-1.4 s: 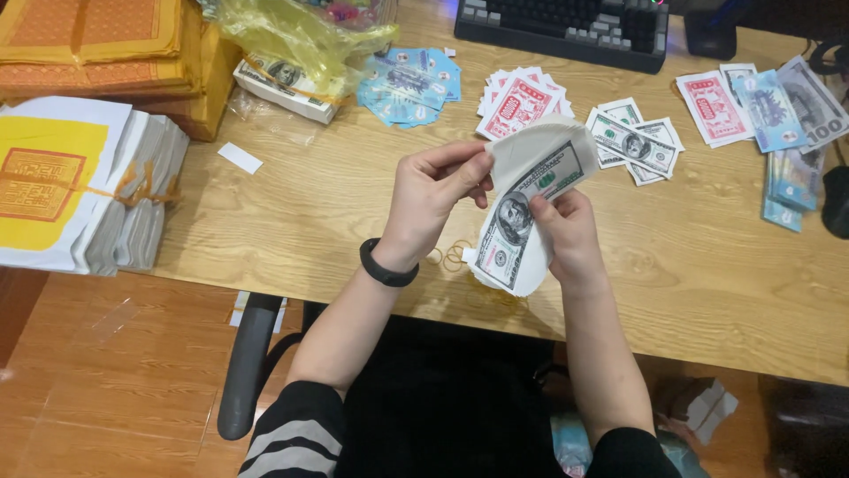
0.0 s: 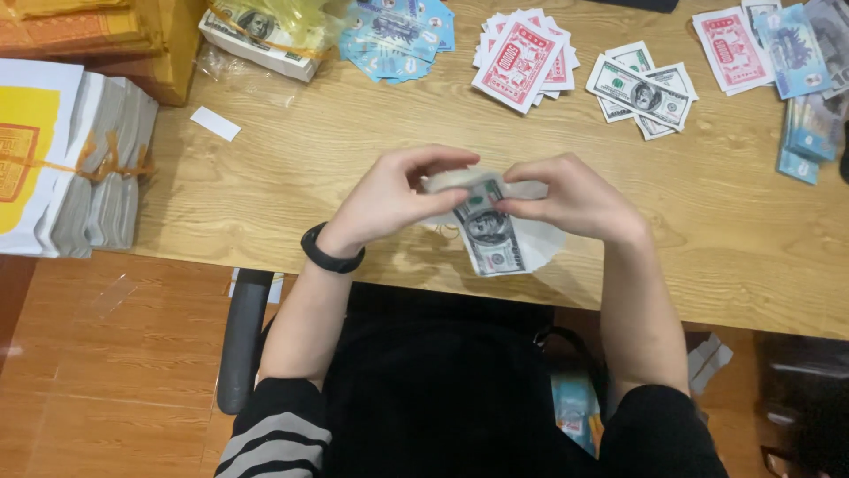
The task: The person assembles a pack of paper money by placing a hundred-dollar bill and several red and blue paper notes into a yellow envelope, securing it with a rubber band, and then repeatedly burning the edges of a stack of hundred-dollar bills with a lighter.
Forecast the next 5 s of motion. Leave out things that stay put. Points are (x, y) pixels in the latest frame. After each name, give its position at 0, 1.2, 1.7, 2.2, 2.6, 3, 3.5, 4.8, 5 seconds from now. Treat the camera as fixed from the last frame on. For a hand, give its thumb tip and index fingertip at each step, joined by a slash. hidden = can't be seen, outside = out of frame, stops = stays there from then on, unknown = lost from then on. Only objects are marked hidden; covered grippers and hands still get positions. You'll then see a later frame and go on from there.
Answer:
stack of hundred-dollar bills: (495, 226) (422, 174) (415, 187) (430, 193) (417, 192) (426, 193) (435, 193) (450, 180) (458, 182)
green lighter: hidden (565, 187) (568, 188) (503, 205) (507, 172) (561, 141) (504, 170) (430, 205) (458, 163)
left hand: (468, 192)/(475, 155) (393, 131)/(444, 107) (406, 151)/(463, 131) (406, 156)/(464, 141) (391, 157)/(451, 137) (426, 158)/(461, 138) (412, 151)/(469, 136) (367, 162)/(417, 145) (372, 151)/(425, 136)
right hand: (501, 208)/(497, 194) (440, 200)/(443, 179) (566, 199)/(585, 184) (518, 201)/(520, 185) (520, 194)/(518, 176) (560, 156)/(552, 132) (514, 186)/(494, 159) (457, 194)/(449, 194) (463, 180)/(471, 169)

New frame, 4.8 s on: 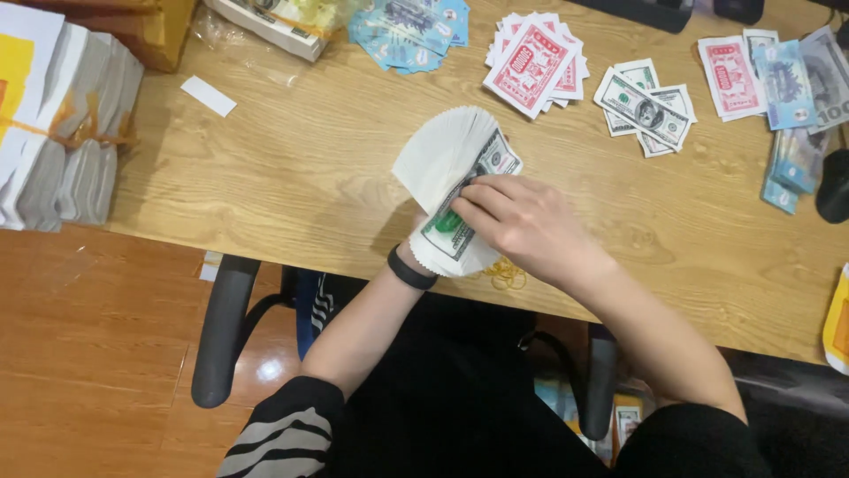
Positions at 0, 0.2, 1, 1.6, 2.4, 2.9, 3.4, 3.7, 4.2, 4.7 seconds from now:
stack of hundred-dollar bills: (456, 186) (463, 189) (450, 173) (439, 171) (464, 141) (511, 130) (484, 188) (505, 213) (510, 204) (522, 197)
green lighter: (451, 219) (476, 175) (469, 195) (452, 195) (468, 183) (498, 165) (591, 204) (597, 207) (614, 214) (614, 214)
left hand: (368, 157)/(421, 145) (375, 147)/(430, 137) (380, 152)/(437, 145) (369, 158)/(429, 151) (405, 125)/(476, 116) (472, 169)/(470, 147) (463, 171)/(458, 156) (488, 203)/(490, 187) (492, 192)/(486, 156) (494, 209)/(488, 199)
right hand: (469, 205)/(460, 204) (472, 189)/(481, 178) (464, 201)/(467, 185) (433, 202)/(444, 191) (453, 185)/(463, 159) (481, 169)/(500, 147) (581, 202)/(595, 183) (597, 193)/(591, 165) (512, 212)/(540, 170) (555, 193)/(614, 153)

